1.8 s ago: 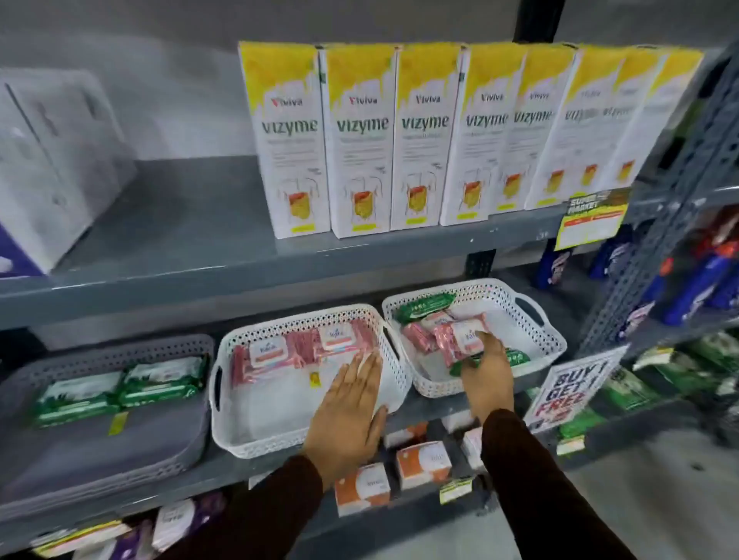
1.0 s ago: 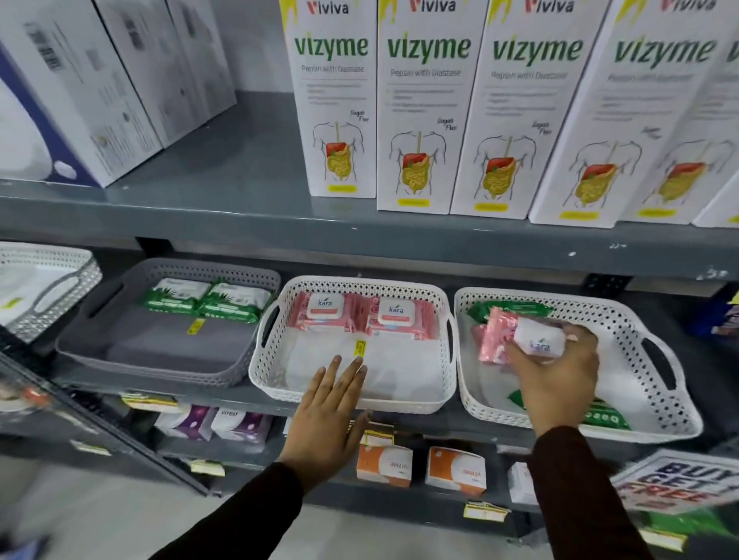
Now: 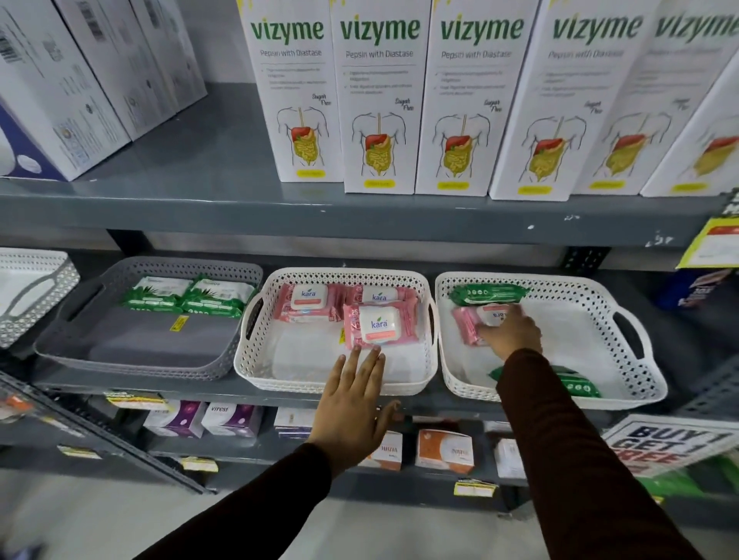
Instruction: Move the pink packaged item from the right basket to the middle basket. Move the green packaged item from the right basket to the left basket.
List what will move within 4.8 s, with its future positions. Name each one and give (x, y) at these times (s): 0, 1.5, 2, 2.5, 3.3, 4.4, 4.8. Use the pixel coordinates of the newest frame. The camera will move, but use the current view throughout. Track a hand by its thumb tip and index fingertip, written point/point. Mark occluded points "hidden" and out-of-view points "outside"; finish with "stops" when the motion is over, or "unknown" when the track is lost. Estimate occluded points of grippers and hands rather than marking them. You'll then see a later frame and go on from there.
pink Kara wipes pack: (484, 322) (309, 329) stops
green wipes pack: (487, 294) (478, 311) (473, 332) (328, 288) (204, 312) stops
green wipes pack: (554, 381) (554, 381) (554, 381) (554, 381) (554, 381) (490, 340) (375, 279)
left hand: (394, 399)/(377, 359) (391, 412)/(383, 371) (397, 416)/(393, 374) (214, 385)/(198, 347) (184, 386)/(191, 360) (334, 393)/(334, 380) (198, 376)/(200, 361)
right hand: (474, 324)/(509, 316) (470, 309)/(470, 302) (468, 348)/(490, 328) (324, 297)/(339, 285) (221, 305)/(217, 295) (478, 357)/(507, 323) (341, 303)/(368, 270)

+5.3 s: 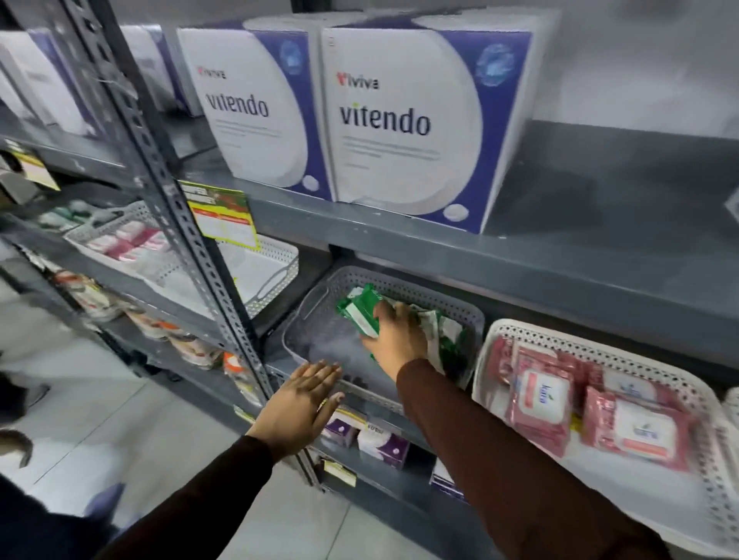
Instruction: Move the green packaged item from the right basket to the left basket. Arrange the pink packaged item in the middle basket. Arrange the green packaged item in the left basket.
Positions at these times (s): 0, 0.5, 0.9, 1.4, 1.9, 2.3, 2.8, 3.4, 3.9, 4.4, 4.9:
pink Kara wipes pack: (636, 431) (636, 431) (620, 423) (625, 435) (629, 442) stops
pink Kara wipes pack: (542, 402) (542, 402) (542, 402) (534, 401) (534, 413) (523, 408) stops
green wipes pack: (430, 338) (430, 338) (430, 338) (430, 338) (430, 338) (430, 338) (428, 356) (410, 369) (412, 358) (411, 354) (404, 355)
green wipes pack: (366, 311) (353, 325) (353, 325) (353, 325) (353, 325) (353, 325) (353, 325) (353, 325) (355, 335) (339, 318) (341, 347)
left hand: (342, 391)/(338, 373) (440, 393)/(438, 380) (587, 458)/(590, 434) (612, 460)/(600, 445) (544, 359)/(531, 342) (533, 352)/(545, 391) (429, 310)/(433, 332) (387, 360)/(384, 359) (366, 349)/(361, 332) (335, 322)/(333, 310) (311, 325)/(309, 333)
right hand: (363, 338)/(379, 319) (507, 375)/(498, 357) (632, 449)/(629, 406) (639, 456)/(628, 411) (556, 439)/(538, 412) (559, 424)/(546, 405) (524, 411)/(515, 388) (416, 363)/(412, 357) (426, 360)/(440, 340) (386, 357)/(380, 347) (361, 357)/(363, 350)

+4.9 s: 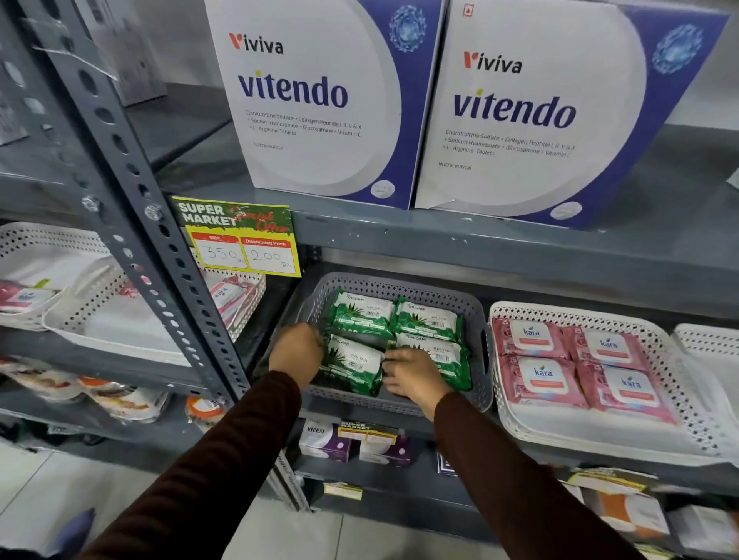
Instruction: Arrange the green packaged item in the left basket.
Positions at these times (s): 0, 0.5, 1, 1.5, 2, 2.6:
green wipes pack: (350, 363) (351, 345) (363, 347) stops
left hand: (315, 346)/(315, 355) (336, 357)/(334, 347) (361, 312)/(353, 306) (376, 320)/(378, 298) (499, 322)/(488, 297) (562, 352)/(549, 319)
right hand: (387, 370)/(382, 361) (371, 368)/(364, 341) (427, 328)/(431, 315) (409, 329)/(414, 308) (528, 328)/(519, 307) (595, 352)/(594, 325)

